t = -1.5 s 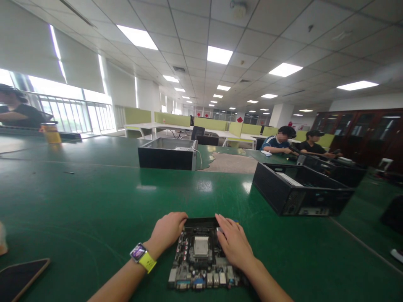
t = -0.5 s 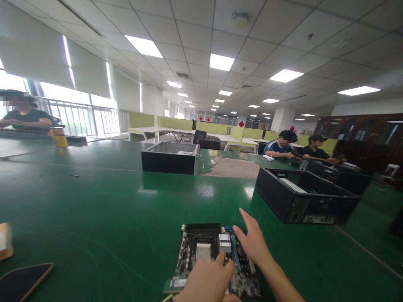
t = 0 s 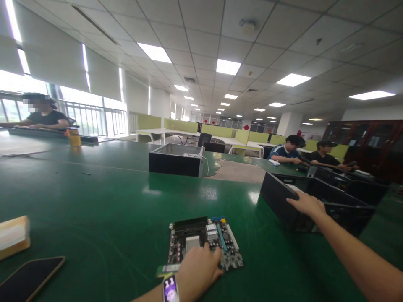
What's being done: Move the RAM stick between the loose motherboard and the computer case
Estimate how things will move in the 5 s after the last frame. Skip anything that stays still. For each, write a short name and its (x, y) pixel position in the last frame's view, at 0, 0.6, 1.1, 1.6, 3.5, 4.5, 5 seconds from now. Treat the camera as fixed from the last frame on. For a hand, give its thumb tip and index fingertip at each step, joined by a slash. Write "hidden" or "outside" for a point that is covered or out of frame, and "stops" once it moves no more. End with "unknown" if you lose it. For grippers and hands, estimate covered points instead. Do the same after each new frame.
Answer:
loose motherboard: (205, 246) (134, 202) (130, 205) stops
black computer case with blue fan: (313, 206) (304, 214) (272, 257) (257, 266) stops
green RAM stick: (170, 269) (200, 214) (229, 158) (233, 191) (251, 216) (248, 226) (248, 225)
left hand: (220, 274)/(217, 256) (145, 199)/(143, 198) (236, 156)/(225, 172) (239, 179)/(236, 169) (242, 249)/(239, 238) unknown
right hand: (287, 196)/(294, 192) (283, 208)/(288, 201) (227, 292)/(226, 268) (235, 206)/(234, 211) (255, 220)/(258, 222) (256, 239)/(256, 230) (259, 233)/(256, 230)

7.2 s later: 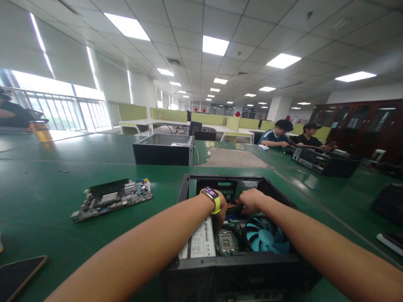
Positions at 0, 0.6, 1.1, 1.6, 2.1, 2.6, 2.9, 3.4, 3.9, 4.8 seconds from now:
loose motherboard: (114, 200) (114, 200) (114, 200) (114, 200) (114, 200) (123, 197) (149, 208) (206, 249) (208, 254) (208, 255)
black computer case with blue fan: (238, 241) (238, 241) (247, 231) (256, 221) (283, 190) (288, 184) stops
green RAM stick: (234, 209) (222, 197) (197, 225) (164, 262) (238, 196) (250, 187) (223, 192) (231, 202) (222, 208) (221, 210)
left hand: (227, 229)/(222, 222) (200, 165)/(200, 169) (144, 194)/(142, 188) (142, 208)/(140, 202) (140, 207)/(140, 203) (134, 202)/(134, 201) (165, 213)/(166, 213) (235, 291)/(238, 283) (188, 225)/(189, 223) (191, 225)/(191, 226)
right hand: (244, 213)/(243, 207) (216, 195)/(229, 202) unknown

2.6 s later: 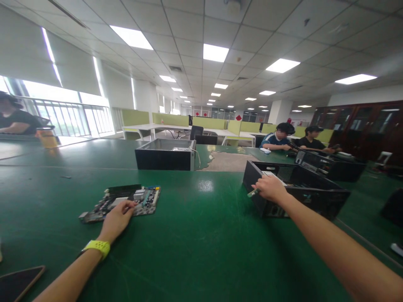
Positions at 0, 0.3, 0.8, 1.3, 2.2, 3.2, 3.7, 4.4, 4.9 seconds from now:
loose motherboard: (124, 204) (150, 215) (209, 260) (211, 265) (211, 266) (209, 257) (216, 260) (127, 211) (101, 211)
black computer case with blue fan: (293, 190) (293, 192) (293, 192) (293, 192) (293, 192) (293, 192) (293, 192) (296, 193) (288, 202)
green RAM stick: (253, 193) (225, 198) (234, 209) (224, 215) (224, 217) (224, 218) (234, 207) (280, 175) (267, 186)
left hand: (135, 209)/(135, 207) (166, 220)/(168, 221) outside/(243, 298) (190, 234)/(191, 231) (193, 233)/(193, 234) outside/(235, 279) (239, 298)/(237, 281) (143, 213)/(143, 211) (129, 202)/(126, 197)
right hand: (254, 187)/(259, 190) (228, 197)/(232, 205) (227, 211)/(233, 222) (223, 221)/(222, 221) (222, 220)/(222, 227) (221, 218)/(220, 223) (233, 207)/(232, 210) (276, 180)/(278, 185) (263, 190)/(268, 197)

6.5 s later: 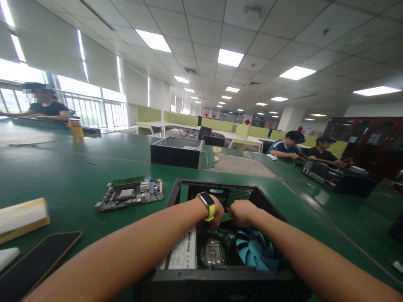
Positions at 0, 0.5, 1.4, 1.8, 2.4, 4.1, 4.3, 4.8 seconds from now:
loose motherboard: (131, 194) (131, 194) (131, 194) (131, 194) (131, 194) (215, 244) (217, 246) (218, 247)
black computer case with blue fan: (224, 247) (224, 247) (224, 247) (234, 243) (243, 230) (299, 200) stops
green RAM stick: (227, 216) (225, 215) (202, 238) (177, 249) (141, 267) (227, 208) (229, 212) (229, 217)
left hand: (213, 237)/(210, 229) (215, 239)/(209, 231) (185, 169)/(187, 172) (151, 199)/(149, 189) (150, 204)/(146, 194) (239, 291)/(246, 275) (208, 231)/(210, 209) (200, 227)/(200, 210)
right hand: (233, 224)/(233, 218) (234, 218)/(233, 216) (196, 217)/(207, 226) outside (158, 253)/(166, 249) (226, 207)/(227, 215) (228, 212)/(230, 214) (228, 218)/(231, 223)

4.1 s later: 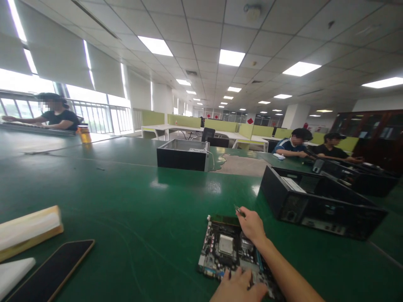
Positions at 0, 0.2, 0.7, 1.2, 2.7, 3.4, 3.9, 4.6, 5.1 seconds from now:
loose motherboard: (231, 252) (234, 254) (235, 255) (234, 254) (239, 252) (158, 199) (149, 199) stops
black computer case with blue fan: (318, 204) (318, 204) (318, 204) (318, 204) (320, 200) (318, 200) (299, 215) (244, 252) (244, 252)
green RAM stick: (239, 211) (242, 216) (242, 221) (244, 219) (291, 173) (290, 181) (266, 195) (250, 206) (237, 216)
left hand: outside/(267, 285) (223, 237)/(223, 214) (213, 233)/(211, 214) (215, 237)/(215, 217) (253, 297)/(253, 273) (163, 211)/(166, 206) (178, 191)/(177, 187) (240, 183)/(240, 184) (229, 232)/(228, 224)
right hand: (239, 211)/(240, 219) (241, 216)/(243, 218) (241, 223)/(245, 228) (242, 219)/(248, 230) (290, 176)/(291, 180) (292, 183)/(293, 184) (268, 199)/(267, 201) (235, 221)/(240, 227) (247, 223)/(244, 215)

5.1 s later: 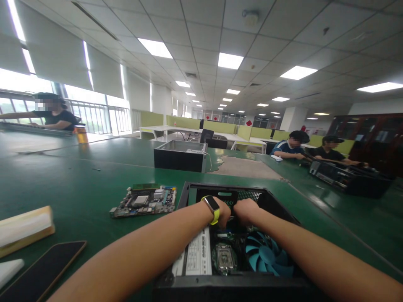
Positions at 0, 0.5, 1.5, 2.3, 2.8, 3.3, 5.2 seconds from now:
black computer case with blue fan: (236, 252) (236, 252) (236, 252) (236, 252) (236, 252) (236, 252) (253, 234)
green RAM stick: (232, 217) (232, 219) (234, 219) (234, 220) (234, 220) (234, 220) (175, 287)
left hand: (223, 234)/(222, 225) (219, 234)/(220, 230) (214, 239)/(215, 232) (214, 241)/(217, 233) (216, 242)/(216, 233) (216, 241)/(215, 232) (154, 207)/(155, 202)
right hand: (242, 225)/(239, 216) (244, 220)/(242, 216) (245, 224)/(242, 216) (245, 223)/(242, 217) (246, 226)/(242, 218) (245, 227)/(242, 218) (169, 275)/(181, 262)

